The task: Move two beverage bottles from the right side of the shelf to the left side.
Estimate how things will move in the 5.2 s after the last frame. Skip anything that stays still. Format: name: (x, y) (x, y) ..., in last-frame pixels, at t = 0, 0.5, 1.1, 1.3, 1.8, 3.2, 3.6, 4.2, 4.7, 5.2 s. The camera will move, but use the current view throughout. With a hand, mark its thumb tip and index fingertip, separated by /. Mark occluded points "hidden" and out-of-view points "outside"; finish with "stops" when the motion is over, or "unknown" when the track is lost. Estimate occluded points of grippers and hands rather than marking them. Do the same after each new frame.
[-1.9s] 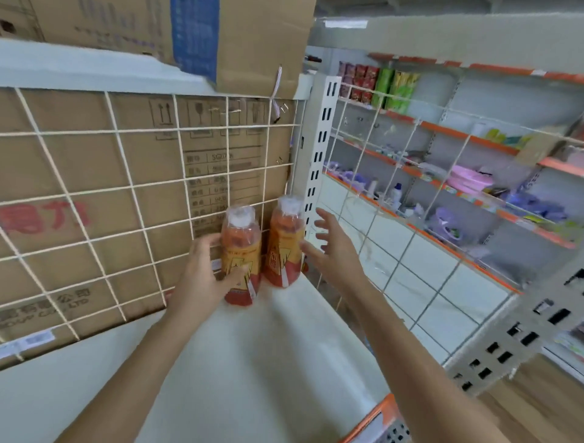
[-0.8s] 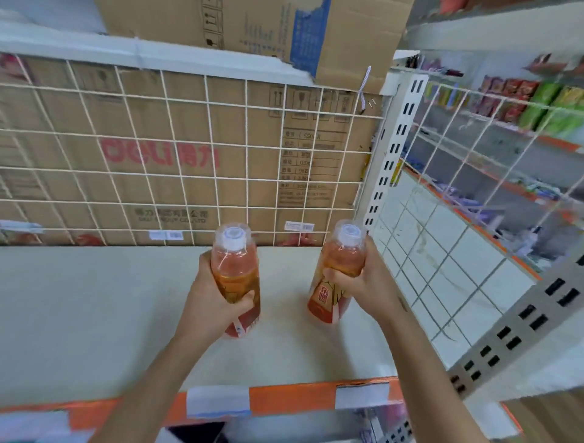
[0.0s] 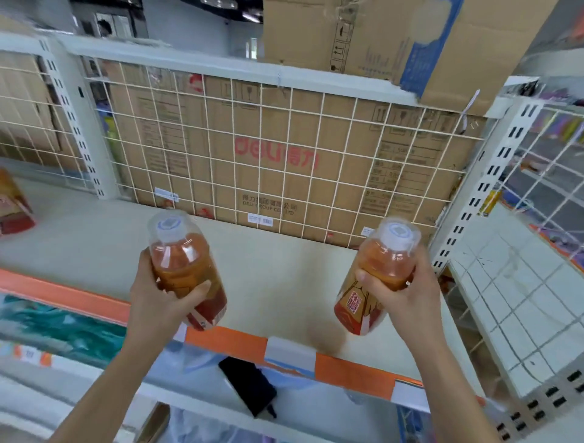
orange drink bottle with white cap: (187, 269) outside outside outside outside outside outside outside outside outside
orange drink bottle with white cap: (377, 277) (183, 299) outside outside outside outside outside outside outside outside
left hand: (211, 288)/(175, 248) outside outside outside outside outside outside outside outside outside
right hand: (353, 276)/(389, 241) (165, 309)/(183, 267) outside outside outside outside outside outside outside outside

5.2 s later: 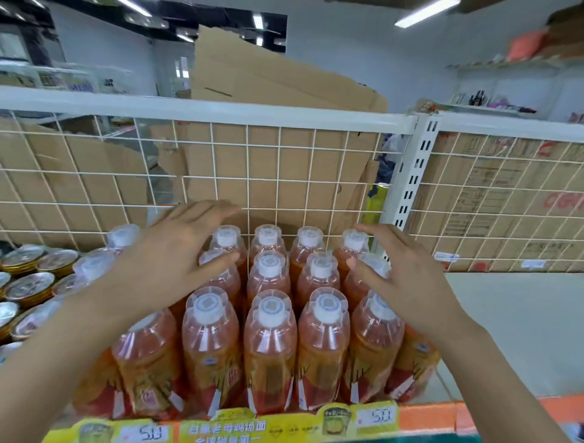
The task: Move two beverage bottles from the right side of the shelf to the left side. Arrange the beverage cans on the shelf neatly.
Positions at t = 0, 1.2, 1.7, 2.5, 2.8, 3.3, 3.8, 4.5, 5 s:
gold drink can: hidden outside outside outside outside outside outside (3, 258) (5, 258)
left hand: (241, 254)/(239, 213) outside outside outside outside outside outside/(1, 243) outside/(10, 237) outside/(13, 233)
right hand: (348, 260)/(354, 227) outside/(111, 403) outside outside outside outside outside outside/(23, 238) outside/(25, 236)

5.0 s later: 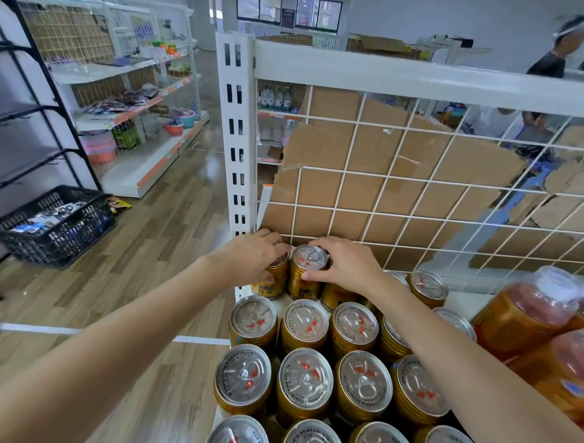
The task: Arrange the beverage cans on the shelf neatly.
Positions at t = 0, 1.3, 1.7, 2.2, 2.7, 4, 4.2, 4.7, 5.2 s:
gold drink can: (270, 277) (270, 262) stops
gold drink can: (308, 272) hidden (306, 260) stops
gold drink can: (338, 294) (346, 278) (344, 277) (346, 276) (344, 275) (345, 276) (350, 283) (348, 285) (349, 278)
gold drink can: (396, 282) (387, 293) (384, 290) (386, 281) (384, 278) stops
gold drink can: (426, 291) (426, 291) (426, 291) (426, 291) (426, 291) (418, 283) (418, 283) (416, 282) (421, 282)
left hand: (279, 275)/(296, 239) (347, 271)/(354, 245) (358, 281)/(352, 251) (356, 272)/(356, 240) (353, 276)/(355, 239) (355, 275)/(359, 242) (360, 277)/(378, 255) (357, 277)/(380, 259) (364, 275)/(372, 251)
right hand: (298, 272)/(306, 243) (384, 275)/(382, 251) (372, 292)/(371, 262) (375, 275)/(379, 245) (374, 269)/(382, 241) (407, 273)/(417, 248) (407, 272)/(418, 246) (409, 273)/(417, 245) (424, 254)/(439, 229)

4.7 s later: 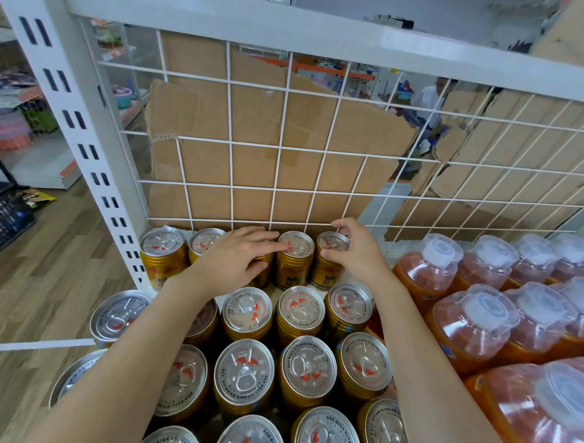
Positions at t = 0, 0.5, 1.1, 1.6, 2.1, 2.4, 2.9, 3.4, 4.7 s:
gold drink can: (259, 269) (256, 261) (254, 246) stops
gold drink can: (120, 319) (120, 319) (120, 319) (120, 329) (133, 309) (139, 301) (147, 301) stops
gold drink can: (203, 322) (203, 322) (203, 322) (203, 322) (187, 316) (194, 300) (193, 300) (186, 303) (164, 315)
left hand: (266, 259)/(290, 239) (267, 257)/(278, 230) (114, 416)/(119, 351) (111, 327)/(113, 289) (151, 312)/(156, 268) (155, 295)/(148, 257) (156, 298)/(157, 255) (149, 292)/(156, 255) (152, 290)/(152, 251)
right hand: (320, 251)/(330, 221) (328, 230)/(345, 203) (320, 347)/(317, 290) (190, 336)/(171, 282) (171, 324)/(170, 267) (192, 296)/(186, 244) (189, 302)/(193, 252) (192, 304)/(192, 252) (193, 300)/(194, 261)

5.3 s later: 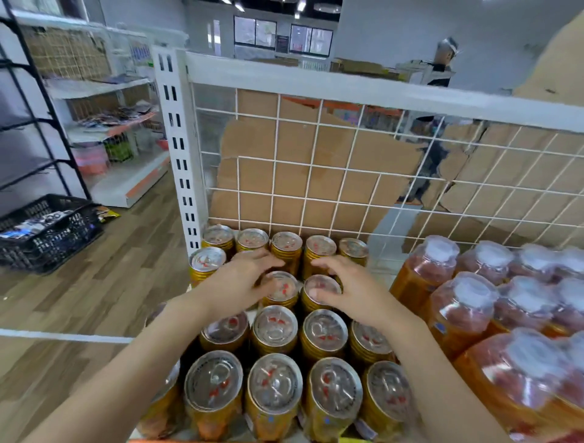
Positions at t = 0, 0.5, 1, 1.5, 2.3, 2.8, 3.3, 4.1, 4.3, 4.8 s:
gold drink can: (280, 292) (284, 292) (290, 281) (289, 279) (287, 280) (282, 286) stops
gold drink can: (320, 295) (318, 291) (324, 283) stops
gold drink can: (353, 299) (353, 299) (353, 299) (353, 299) (353, 299) (358, 296) (357, 288) stops
left hand: (283, 279)/(289, 255) (293, 292)/(296, 265) (302, 276)/(312, 252) (299, 280)/(305, 254) (296, 280)/(306, 251) (334, 271)/(338, 248) (336, 271)/(339, 249) (339, 275)/(338, 251) stops
right hand: (307, 288)/(307, 257) (309, 293)/(305, 260) (316, 277)/(317, 244) (317, 280)/(321, 251) (314, 279)/(318, 254) (344, 296)/(357, 264) (342, 271)/(366, 248) (347, 274)/(362, 252) stops

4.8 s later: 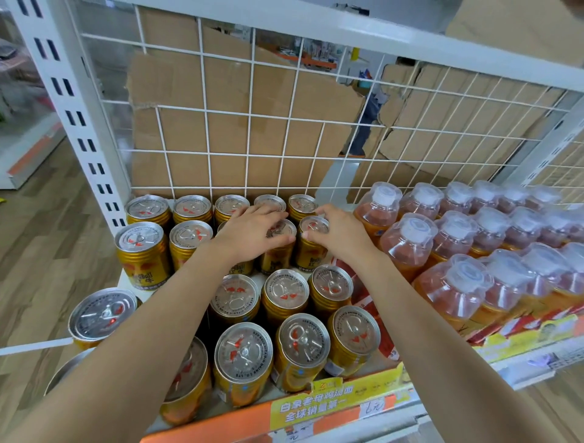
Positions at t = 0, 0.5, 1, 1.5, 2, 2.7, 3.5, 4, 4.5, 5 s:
gold drink can: (102, 319) (102, 319) (102, 319) (107, 323) (126, 303) (136, 295) (135, 294) (129, 296) (126, 284) (126, 284)
gold drink can: (180, 312) (180, 312) (180, 312) (173, 315) (178, 296) (181, 290) (173, 296) (165, 285) stops
left hand: (292, 234)/(288, 209) (256, 236)/(254, 200) (130, 437)/(126, 371) (98, 335)/(98, 288) (131, 305)/(134, 258) (144, 297)/(139, 252) (132, 302)/(126, 253) (134, 295)/(134, 253) (244, 310)/(255, 271) (248, 305)/(261, 262)
right hand: (302, 231)/(315, 208) (330, 255)/(331, 214) (333, 356)/(329, 309) (177, 324)/(168, 274) (162, 294)/(159, 250) (180, 290)/(175, 239) (176, 288)/(177, 244) (185, 256)/(193, 221) (277, 298)/(273, 262) (272, 290)/(267, 251)

